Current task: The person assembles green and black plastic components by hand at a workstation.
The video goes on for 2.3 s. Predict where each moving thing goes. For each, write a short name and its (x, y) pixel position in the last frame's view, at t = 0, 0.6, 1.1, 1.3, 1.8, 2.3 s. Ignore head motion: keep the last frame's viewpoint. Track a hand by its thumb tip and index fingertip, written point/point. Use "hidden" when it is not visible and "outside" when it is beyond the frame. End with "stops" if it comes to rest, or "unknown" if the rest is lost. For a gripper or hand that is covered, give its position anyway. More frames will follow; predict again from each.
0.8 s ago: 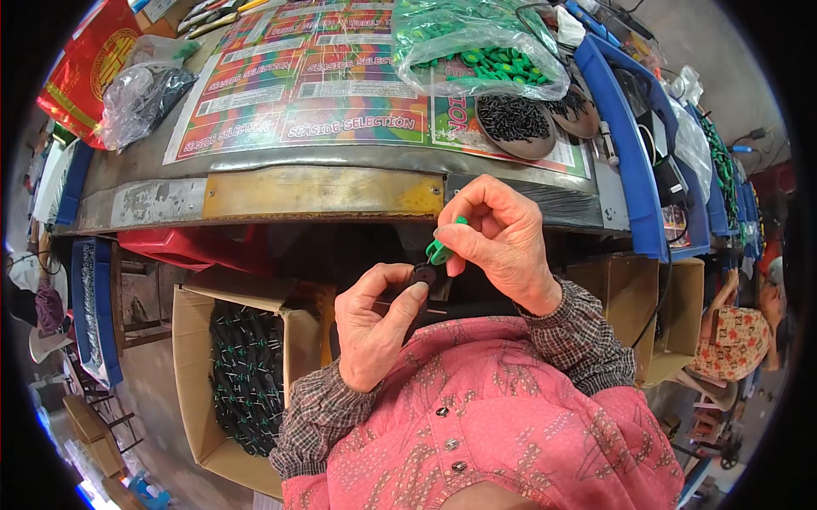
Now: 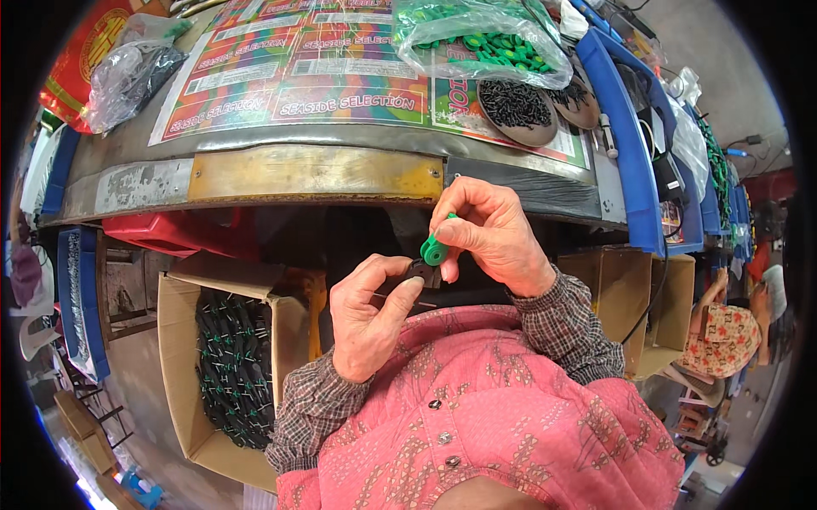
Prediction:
green plastic forked piece: (437, 246) (440, 248) (432, 260) (430, 265) (433, 263) (429, 256)
black plastic piece with round head: (421, 274) (424, 276) (419, 275) (416, 276) (417, 316) (416, 311)
right hand: (439, 225)/(444, 228) (441, 231)/(445, 232) (433, 248)/(440, 245) (429, 258)/(435, 254) (426, 240)/(423, 250) (423, 236)/(421, 247)

